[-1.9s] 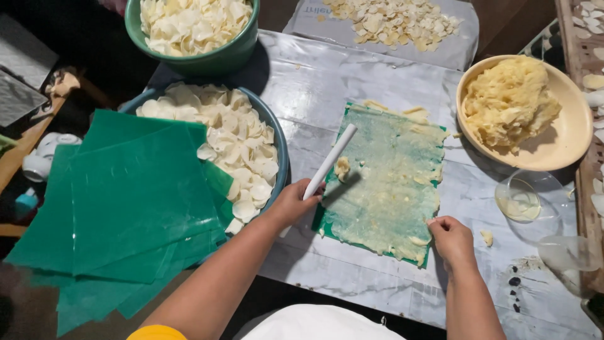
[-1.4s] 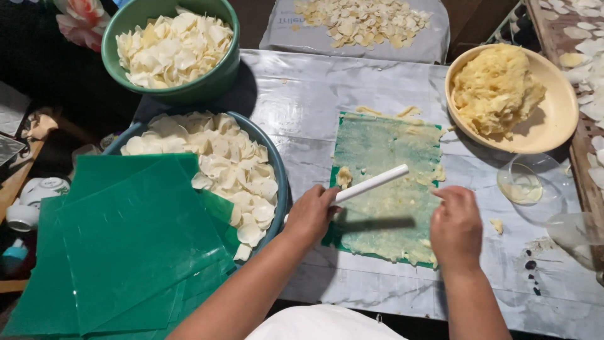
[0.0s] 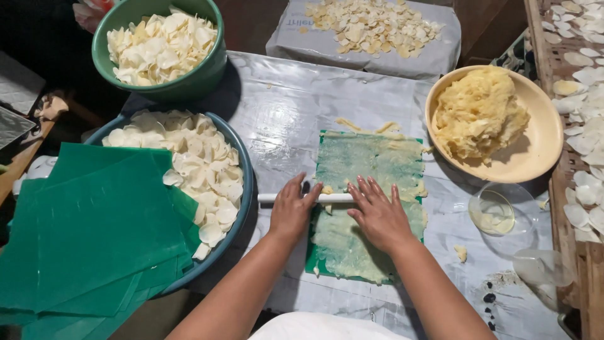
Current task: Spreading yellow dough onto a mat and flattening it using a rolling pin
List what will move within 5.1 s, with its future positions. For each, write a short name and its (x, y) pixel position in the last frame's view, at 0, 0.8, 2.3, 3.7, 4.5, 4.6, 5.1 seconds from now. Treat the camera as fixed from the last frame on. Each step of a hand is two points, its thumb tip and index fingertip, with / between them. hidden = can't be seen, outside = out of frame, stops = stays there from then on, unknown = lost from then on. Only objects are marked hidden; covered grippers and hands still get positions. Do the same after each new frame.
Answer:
white rolling pin: (311, 198) (303, 216) (328, 179) (323, 197) (332, 203) (330, 208) (329, 223)
left hand: (314, 205)/(320, 186) (316, 276)/(300, 246) (311, 164)/(310, 147) (310, 187)/(307, 163) (322, 164)/(313, 143) (319, 176)/(312, 153) (317, 193)/(310, 168)
right hand: (346, 211)/(349, 186) (351, 227)/(341, 207) (346, 197)/(358, 172) (346, 217)/(343, 194) (363, 177)/(381, 161) (359, 194)/(377, 174) (357, 207)/(375, 186)

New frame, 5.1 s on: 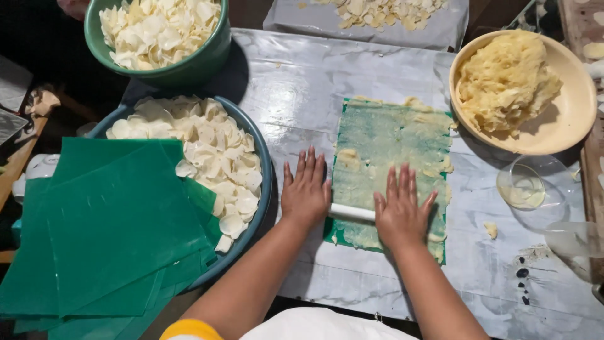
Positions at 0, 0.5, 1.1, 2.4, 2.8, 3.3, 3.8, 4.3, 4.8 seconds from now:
white rolling pin: (345, 211) (343, 228) (344, 164) (347, 174) (347, 180) (353, 172) (359, 139) (365, 139) (367, 129)
left hand: (331, 181)/(322, 155) (319, 219)/(324, 199) (332, 146)/(320, 129) (328, 148)/(318, 128) (323, 157)/(315, 136) (335, 158)/(329, 143) (342, 115)/(334, 101) (347, 106)/(334, 91) (346, 110)/(334, 96)
right hand: (374, 192)/(391, 170) (383, 242)/(372, 224) (368, 163)/(380, 141) (369, 166)/(383, 142) (384, 171)/(388, 165) (385, 187)/(373, 162) (364, 132)/(369, 116) (357, 129)/(376, 112) (352, 121)/(369, 103)

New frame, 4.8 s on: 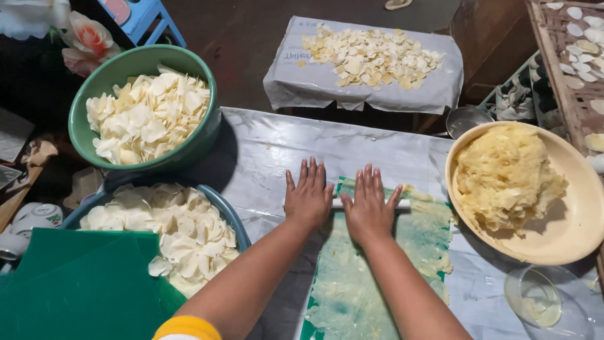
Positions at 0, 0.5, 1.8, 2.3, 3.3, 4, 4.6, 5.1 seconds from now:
white rolling pin: (357, 203) (356, 216) (363, 200) (361, 188) (349, 241) (352, 273) (350, 286) (348, 322)
left hand: (334, 184)/(322, 165) (328, 221)/(330, 191) (328, 183)/(316, 162) (331, 152)/(316, 136) (327, 243)/(320, 215) (320, 263)/(314, 233) (321, 262)/(311, 230) (320, 294)/(314, 263)
right hand: (340, 194)/(359, 173) (339, 225)/(363, 197) (353, 202)/(369, 177) (351, 167)/(371, 146) (376, 251)/(364, 232) (371, 276)/(391, 254) (374, 277)/(396, 255) (372, 325)/(395, 295)

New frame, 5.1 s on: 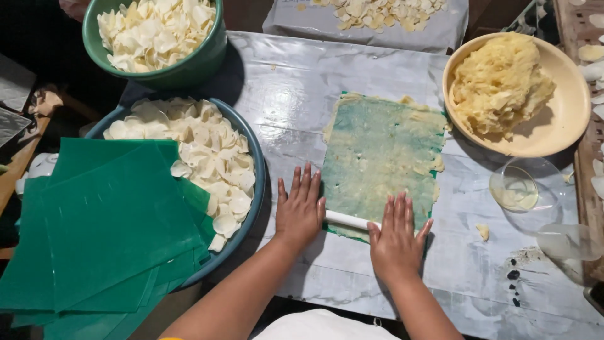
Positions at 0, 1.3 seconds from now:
left hand: (324, 199)/(319, 171) (319, 214)/(310, 187)
right hand: (370, 224)/(392, 197) (366, 239)/(372, 210)

